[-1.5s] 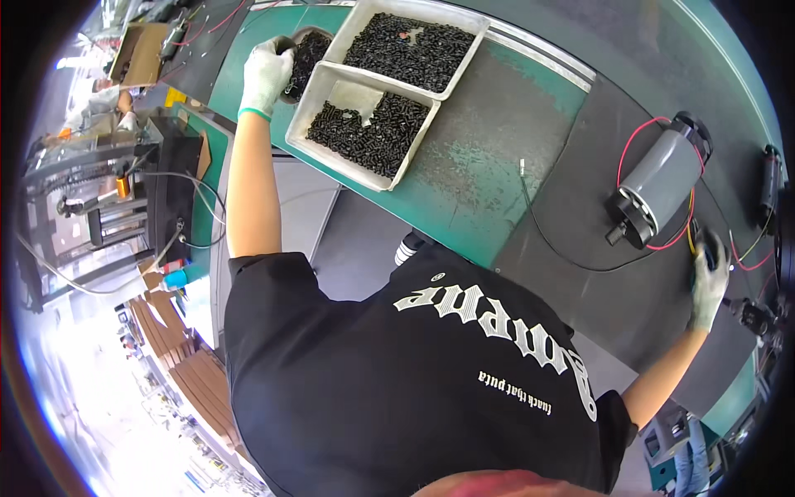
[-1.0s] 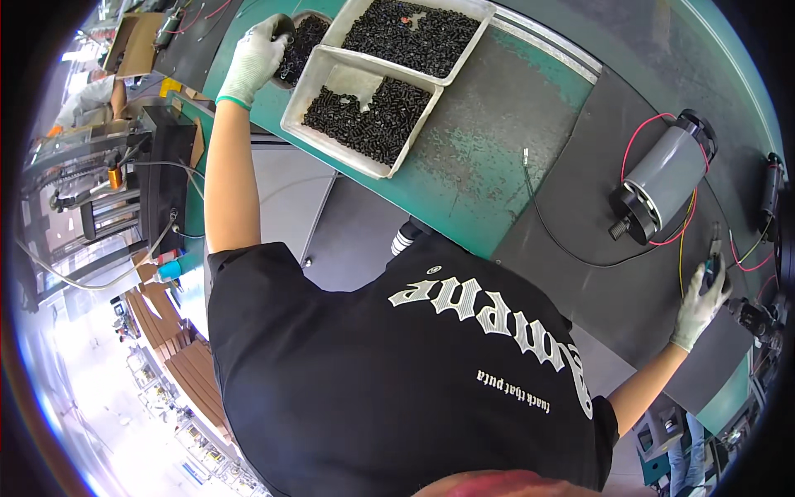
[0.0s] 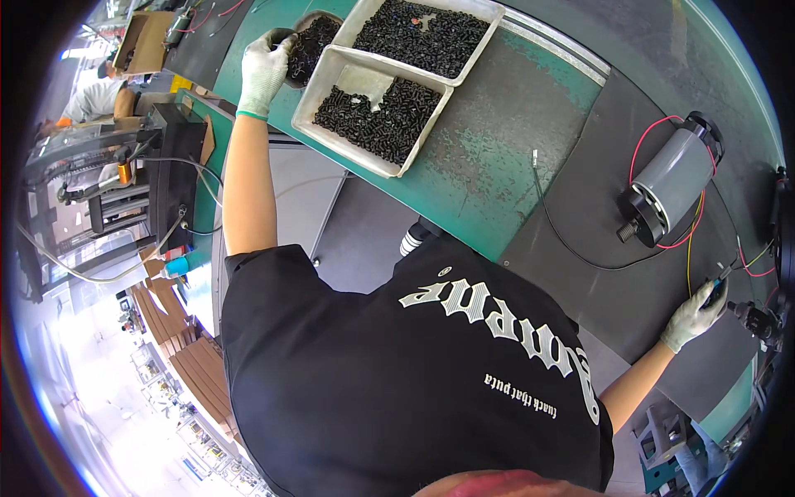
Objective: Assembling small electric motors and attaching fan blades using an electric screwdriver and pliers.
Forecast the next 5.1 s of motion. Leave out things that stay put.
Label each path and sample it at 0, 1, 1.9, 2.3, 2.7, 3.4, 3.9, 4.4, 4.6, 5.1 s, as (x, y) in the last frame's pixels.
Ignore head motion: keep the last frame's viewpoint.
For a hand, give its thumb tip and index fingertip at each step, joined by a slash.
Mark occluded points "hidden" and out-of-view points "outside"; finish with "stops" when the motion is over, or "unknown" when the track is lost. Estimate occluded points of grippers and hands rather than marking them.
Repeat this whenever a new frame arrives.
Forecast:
gray electric motor with black fan: (672, 179) (672, 179) (672, 179) (666, 175) (717, 234) (680, 290) (650, 299) (673, 301) (679, 310) (680, 313)
blue-handled pliers: (719, 282) (723, 319) (718, 258) (730, 186) (739, 354) (768, 305) (705, 291) stops
left hand: (290, 40)/(292, 37) (431, 35)/(453, 41) (718, 188)/(712, 184) (723, 145)/(689, 125) (702, 307)/(750, 194) (650, 357)/(715, 304) (629, 357)/(709, 307) (617, 369)/(738, 287) (614, 379)/(740, 300) (617, 372)/(740, 298)
right hand: (712, 281)/(725, 276) (706, 306)/(732, 293) (710, 275)/(743, 244) (727, 195)/(723, 187) (725, 365)/(757, 302) (754, 296)/(780, 265) (615, 293)/(659, 259) (729, 325)/(732, 227) (711, 335)/(714, 228) (721, 334)/(713, 233)

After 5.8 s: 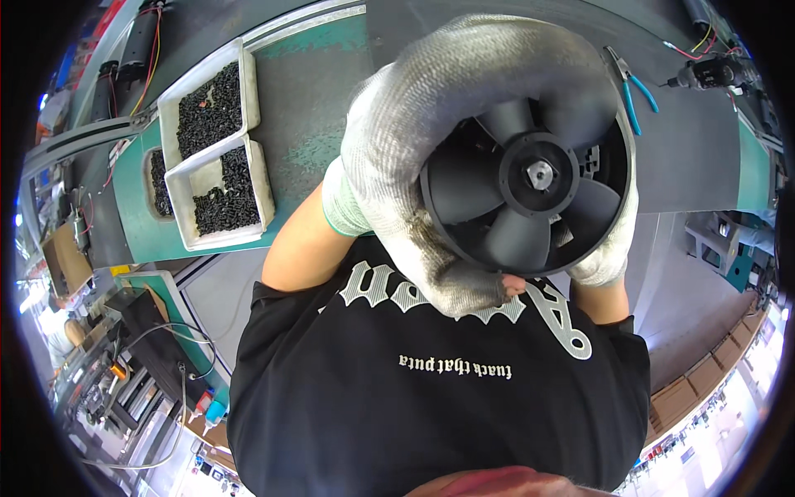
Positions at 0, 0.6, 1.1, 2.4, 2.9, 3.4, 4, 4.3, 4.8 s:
gray electric motor with black fan: (528, 180) (597, 105) outside outside stops
gray electric motor with black fan: (140, 40) (140, 40) (140, 40) (154, 16) outside (410, 37) stops
black and gray electric screwdriver: (712, 73) (712, 73) (712, 73) (712, 73) (712, 73) (712, 73) (713, 61) (728, 93) (719, 103)
left hand: (538, 301)/(651, 105) (597, 172)/outside (177, 301)/(180, 281) (152, 210)/(143, 225) (148, 207)/(141, 223) (208, 94)/(199, 85) (204, 102)/(197, 84) (194, 94)/(187, 84) (202, 170)/(223, 112)
right hand: (574, 119)/(566, 83) (612, 141)/(573, 55) outside (147, 48)/(167, 29) outside (430, 147)/(445, 145) (706, 69)/(711, 47) (724, 78)/(720, 57) unknown

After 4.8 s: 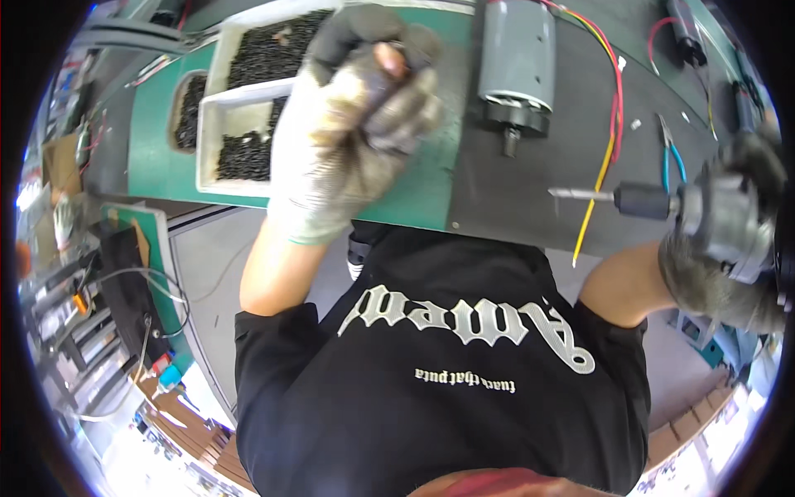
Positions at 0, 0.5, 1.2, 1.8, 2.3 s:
black and gray electric screwdriver: (743, 187) (730, 200) (677, 211) (638, 165) (618, 155)
small black screw: hidden (561, 141) (549, 153) (543, 159) (534, 145)
left hand: (355, 72)/(394, 31) (526, 129)/(551, 132) (554, 164)/(546, 191) (518, 143)/(519, 152) (534, 160)/(524, 150)

